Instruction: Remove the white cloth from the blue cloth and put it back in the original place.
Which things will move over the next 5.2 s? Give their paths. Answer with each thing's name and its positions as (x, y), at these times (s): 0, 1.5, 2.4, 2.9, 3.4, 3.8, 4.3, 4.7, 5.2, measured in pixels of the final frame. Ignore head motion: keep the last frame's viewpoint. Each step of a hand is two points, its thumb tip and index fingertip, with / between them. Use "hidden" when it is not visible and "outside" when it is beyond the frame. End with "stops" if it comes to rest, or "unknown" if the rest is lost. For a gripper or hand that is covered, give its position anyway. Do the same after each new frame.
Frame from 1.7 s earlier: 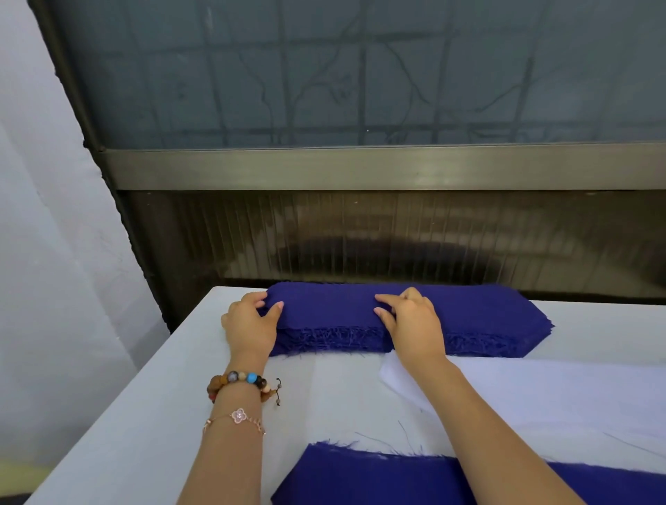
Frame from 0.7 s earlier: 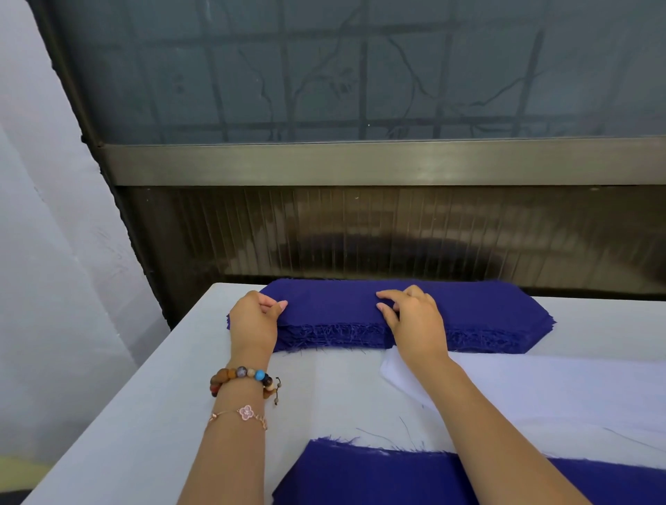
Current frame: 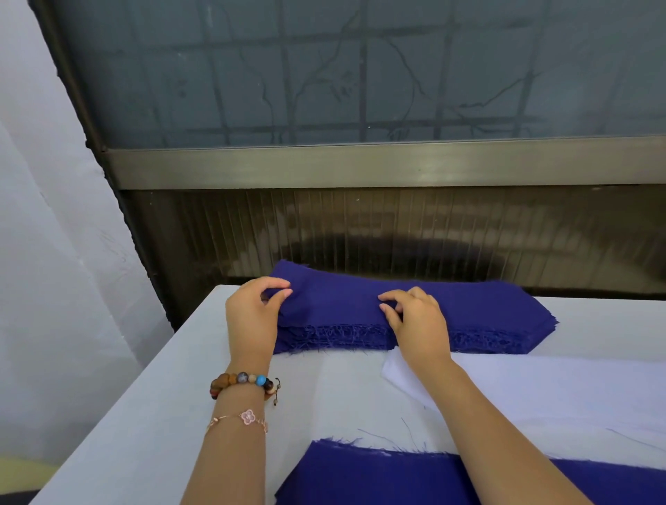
blue cloth strip: (387, 301) (395, 298) (423, 312) (468, 366) (511, 456) outside outside outside outside
left hand: (287, 289)/(284, 277) (269, 294)/(265, 279) (299, 303)/(293, 279) (297, 355)/(291, 324) (310, 436)/(303, 394) (320, 479)/(315, 429) (316, 488)/(314, 434) (306, 485)/(326, 472) (301, 487)/(323, 470)
right hand: (385, 300)/(385, 290) (511, 297)/(533, 298) (588, 301)/(586, 309) outside outside outside outside outside outside

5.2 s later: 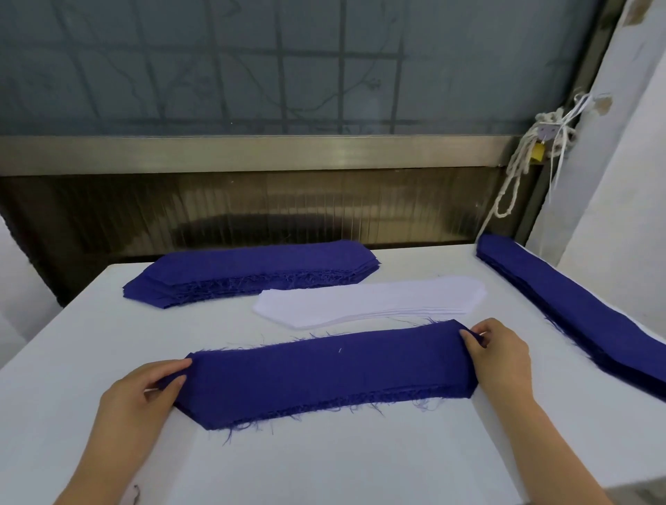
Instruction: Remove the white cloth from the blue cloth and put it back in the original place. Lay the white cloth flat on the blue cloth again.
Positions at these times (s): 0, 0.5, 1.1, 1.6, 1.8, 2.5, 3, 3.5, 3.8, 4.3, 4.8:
left hand: (180, 381)/(193, 364) (161, 387)/(186, 363) (262, 301)/(273, 290) (299, 297)/(303, 291) (291, 293)/(275, 282) (282, 291)/(279, 282) (276, 292)/(278, 294) (271, 284)/(267, 288) (267, 279)/(271, 284) (270, 279)/(271, 276) (280, 275)/(293, 286)
right hand: (466, 331)/(472, 338) (476, 333)/(465, 332) (423, 300)/(414, 298) (358, 294)/(360, 287) (356, 294)/(359, 285) (353, 294)/(355, 280) (354, 295)/(354, 282) (354, 295)/(353, 284) (354, 295)/(354, 283) (354, 295)/(357, 274) (354, 295)/(338, 272)

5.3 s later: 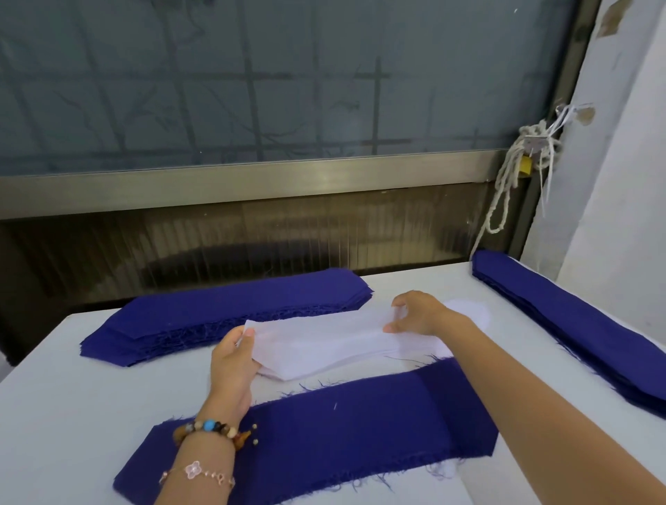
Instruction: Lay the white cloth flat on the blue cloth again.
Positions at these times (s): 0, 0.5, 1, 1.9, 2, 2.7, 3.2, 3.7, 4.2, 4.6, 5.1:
white cloth strip: (366, 331) (364, 330) (363, 333) (339, 329) (333, 340) (326, 417) (325, 421) stops
left hand: (250, 331)/(258, 327) (249, 329)/(255, 325) (248, 330)/(254, 326) (195, 347)/(198, 323) (176, 364)/(180, 337) (156, 450)/(171, 425) (145, 448)/(168, 422) (164, 450)/(170, 422) (154, 463)/(165, 427) (126, 480)/(158, 444) (193, 397)/(204, 390)
right hand: (382, 327)/(391, 302) (449, 311)/(450, 297) (466, 305)/(487, 296) (463, 293)/(469, 291) (459, 301)/(462, 305) (467, 363)/(482, 382) (464, 376)/(480, 387) (468, 370)/(475, 376) (469, 370)/(474, 373) (469, 373)/(465, 376) (456, 349)/(448, 353)

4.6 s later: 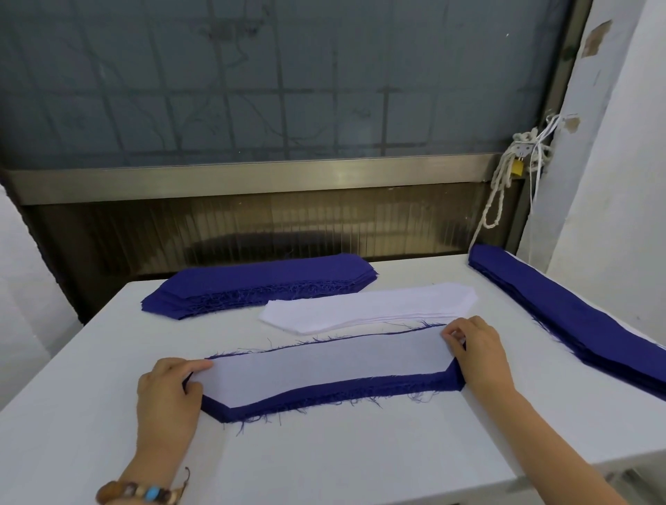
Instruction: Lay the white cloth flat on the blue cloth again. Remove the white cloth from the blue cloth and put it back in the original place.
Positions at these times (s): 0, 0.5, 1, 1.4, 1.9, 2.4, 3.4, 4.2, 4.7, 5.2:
left hand: (184, 390)/(206, 369) (232, 337)/(240, 333) (289, 297)/(294, 293) (289, 304)/(277, 293) (282, 302)/(282, 296) (283, 308)/(279, 305) (287, 299)/(293, 291) (289, 296)/(299, 296) (288, 296)/(295, 294) (279, 295)/(288, 297)
right hand: (451, 335)/(447, 338) (442, 317)/(435, 320) (383, 292)/(380, 293) (376, 298)/(372, 290) (375, 294)/(369, 292) (382, 295)/(379, 297) (378, 295)/(372, 281) (371, 299)/(372, 289) (437, 294)/(441, 284) (459, 289)/(472, 295)

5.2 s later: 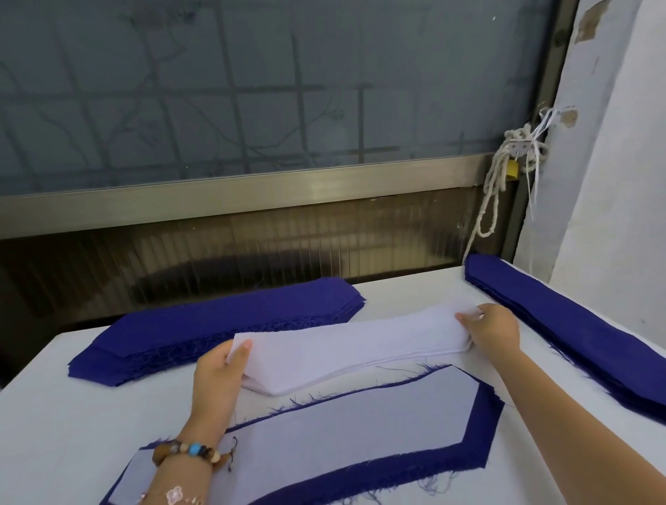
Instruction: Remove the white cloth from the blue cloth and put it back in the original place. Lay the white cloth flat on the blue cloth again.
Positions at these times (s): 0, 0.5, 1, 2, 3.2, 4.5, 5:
white cloth strip: (354, 343) (353, 343) (335, 334) (312, 438) (312, 446) (299, 414) (299, 414)
left hand: (245, 343)/(257, 345) (238, 352)/(244, 341) (190, 345)/(200, 331) (134, 458)/(151, 442) (129, 473)/(143, 452) (160, 401)/(176, 398) (147, 337)/(154, 326)
right hand: (461, 313)/(475, 319) (467, 305)/(476, 304) (455, 297)/(462, 307) (458, 377)/(469, 392) (467, 380)/(471, 387) (360, 362)/(360, 364) (248, 319)/(243, 319)

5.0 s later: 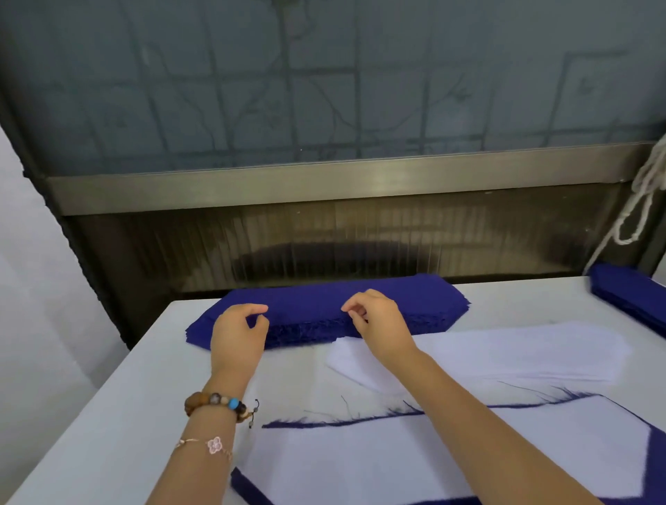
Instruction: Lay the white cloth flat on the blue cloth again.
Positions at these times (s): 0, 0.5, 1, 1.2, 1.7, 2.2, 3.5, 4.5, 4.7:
left hand: (258, 315)/(263, 305) (261, 302)/(261, 302) (265, 304)/(248, 284) (254, 303)/(241, 285) (242, 299)/(222, 279) (226, 286)/(231, 283) (218, 291)/(219, 288) (235, 292)/(234, 278) (235, 293)/(230, 277)
right hand: (352, 310)/(346, 308) (314, 301)/(326, 298) (317, 296)/(323, 280) (319, 295)/(323, 279) (320, 295)/(322, 280) (322, 300)/(333, 252) (419, 294)/(430, 288) (447, 280)/(449, 285) (450, 277)/(453, 281)

